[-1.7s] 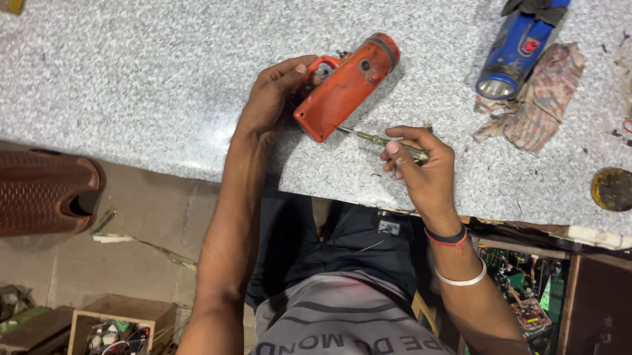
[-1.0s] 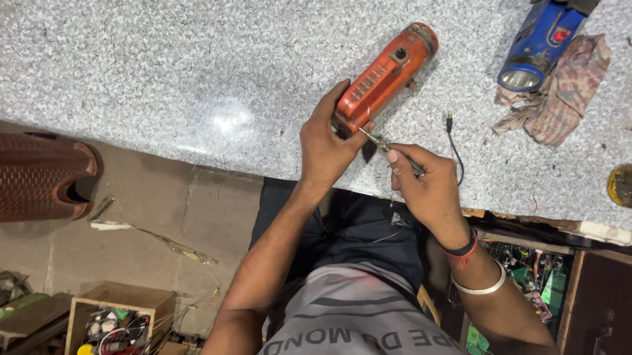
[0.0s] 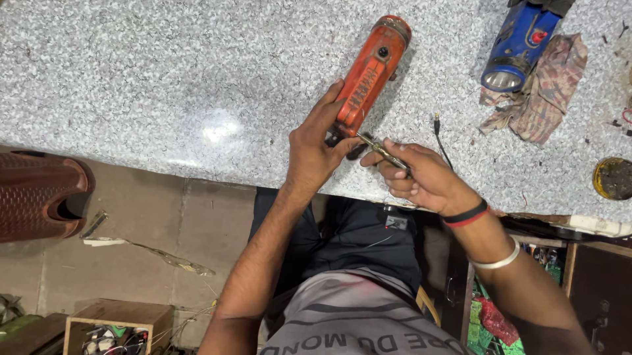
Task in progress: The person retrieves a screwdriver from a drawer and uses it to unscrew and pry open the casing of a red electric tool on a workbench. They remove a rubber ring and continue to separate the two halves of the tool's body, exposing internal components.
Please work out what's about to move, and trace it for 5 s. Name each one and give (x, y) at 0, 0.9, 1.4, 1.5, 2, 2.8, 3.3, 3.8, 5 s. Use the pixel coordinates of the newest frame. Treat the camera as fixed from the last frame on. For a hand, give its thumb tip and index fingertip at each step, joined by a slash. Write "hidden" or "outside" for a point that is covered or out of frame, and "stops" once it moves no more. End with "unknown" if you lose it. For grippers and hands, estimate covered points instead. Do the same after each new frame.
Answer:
red-orange flashlight with handle: (373, 76) (371, 77) (367, 77) (367, 77) (367, 79) (370, 81) (375, 79) (373, 80) (374, 111)
translucent green tester screwdriver: (384, 153) (380, 149) (384, 146) (385, 147) (393, 149) (388, 154) (380, 151) (376, 150) (451, 100)
left hand: (364, 142)/(348, 97) (359, 148)/(353, 117) (360, 148)/(352, 116) (360, 149)/(351, 118) (360, 150)/(351, 120) (361, 153)/(354, 122) (364, 144)/(344, 98) (363, 134)/(333, 89) (331, 101)/(337, 86)
right hand: (387, 144)/(366, 160) (386, 149)/(367, 155) (381, 148)/(369, 154) (381, 149)/(369, 152) (383, 156)/(378, 143) (386, 149)/(368, 160) (373, 150)/(369, 154) (368, 153)/(369, 145) (473, 91)/(482, 74)

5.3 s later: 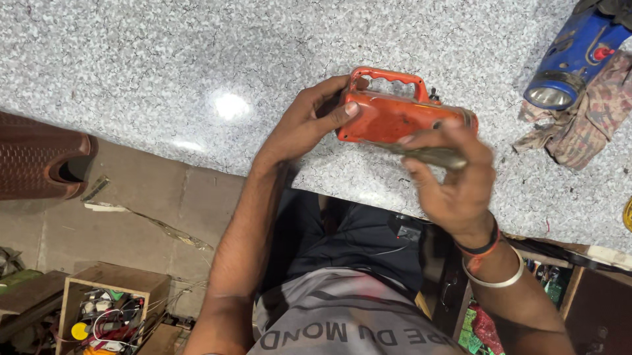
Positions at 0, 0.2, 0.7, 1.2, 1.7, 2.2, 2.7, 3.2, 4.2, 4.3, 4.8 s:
red-orange flashlight with handle: (405, 115) (406, 116) (416, 98) (415, 92) (416, 88) (408, 102) stops
translucent green tester screwdriver: (415, 152) (384, 155) (361, 118) (373, 116) (367, 115) (361, 112) hidden hidden hidden hidden hidden
left hand: (356, 109)/(366, 82) (359, 105)/(367, 84) (360, 91)/(367, 85) (363, 85)/(367, 84) (357, 86)/(361, 75) (345, 136)/(356, 97) (347, 131)/(345, 125) (345, 134)/(356, 117) (342, 129)/(344, 119) (343, 128)/(345, 113) (337, 129)/(334, 122)
right hand: (409, 158)/(452, 119) (375, 159)/(386, 132) (356, 131)/(347, 99) (357, 132)/(394, 117) (353, 122)/(363, 111) (347, 117)/(343, 121) (350, 99)/(352, 129) (346, 110)/(336, 139) (349, 92)/(334, 115) (335, 83)/(339, 119) (342, 81)/(346, 124)

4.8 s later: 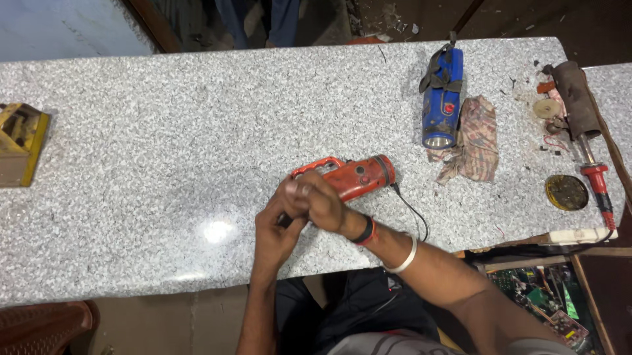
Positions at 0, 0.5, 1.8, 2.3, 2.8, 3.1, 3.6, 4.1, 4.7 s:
left hand: (304, 217)/(299, 213) (311, 210)/(307, 200) (323, 215)/(298, 175) stops
right hand: (288, 184)/(304, 211) (306, 173)/(298, 201) (315, 211)/(319, 197) (317, 211)/(319, 204) (317, 212)/(328, 199) (314, 215)/(316, 192) (320, 209)/(323, 200) (316, 216)/(312, 203) (313, 216)/(310, 205)

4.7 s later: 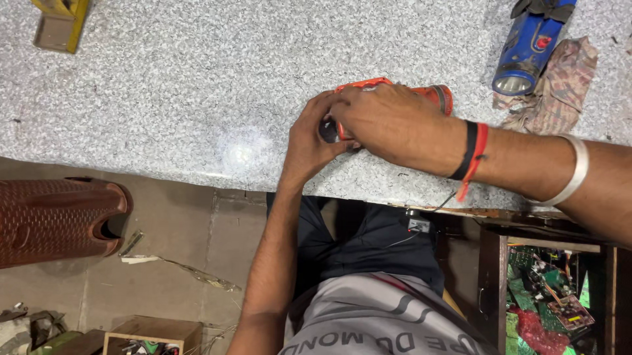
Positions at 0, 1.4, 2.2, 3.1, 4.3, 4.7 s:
red-orange flashlight with handle: (393, 105) (394, 105) (392, 106) (391, 103) (389, 105) (386, 116)
right hand: (353, 138)/(352, 126) (356, 135)/(364, 127) (352, 133)/(339, 117) (352, 136)/(339, 105) (357, 139)/(342, 124) (424, 97)/(428, 38)

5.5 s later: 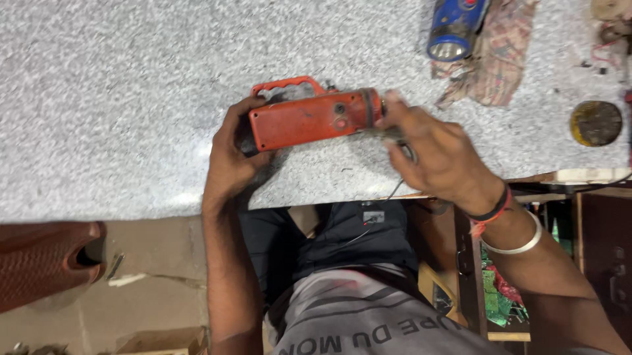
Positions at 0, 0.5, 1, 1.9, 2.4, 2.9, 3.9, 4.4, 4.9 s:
red-orange flashlight with handle: (314, 118) (311, 116) (315, 114) (301, 117) (302, 113) (290, 109) (290, 108) (304, 27) (266, 75)
translucent green tester screwdriver: (401, 144) hidden hidden hidden hidden hidden (363, 114) (373, 88) (370, 73)
left hand: (280, 151)/(262, 102) (286, 154)/(264, 99) (291, 147)/(265, 93) (349, 132)/(348, 98) (350, 126)/(351, 94) (321, 135)/(327, 108) (342, 125)/(340, 87) (347, 24)/outside (322, 91)/(251, 42)
right hand: (392, 140)/(393, 90) (370, 128)/(341, 88) (363, 134)/(358, 100) (368, 92)/(359, 124) (348, 113)/(356, 139) (326, 110)/(334, 136) (335, 107)/(349, 105) (360, 84)/(361, 55) (382, 76)/(369, 65)

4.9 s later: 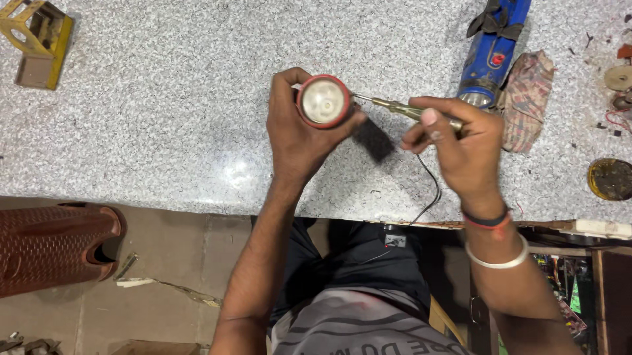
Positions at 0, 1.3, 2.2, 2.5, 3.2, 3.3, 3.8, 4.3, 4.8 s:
red-orange flashlight with handle: (322, 104) (338, 132) (346, 128) (343, 128) (346, 116) (343, 113) (315, 114) (358, 102) (366, 114)
translucent green tester screwdriver: (409, 111) (407, 134) (409, 131) (408, 126) (410, 119) (413, 113) (430, 83) (406, 70) (369, 88)
left hand: (366, 122)/(314, 77) (363, 166)/(364, 113) (367, 161)/(368, 109) (365, 159)/(366, 109) (369, 149)/(368, 96) (363, 143)/(364, 93) (278, 76)/(322, 64) (324, 68)/(337, 42) (356, 85)/(350, 62)
right hand: (420, 114)/(409, 105) (405, 142)/(391, 136) (415, 127)/(397, 148) (399, 135)/(393, 123) (397, 126)/(400, 105) (400, 123)/(409, 96) (417, 89)/(433, 75) (400, 73)/(399, 52) (370, 88)/(357, 67)

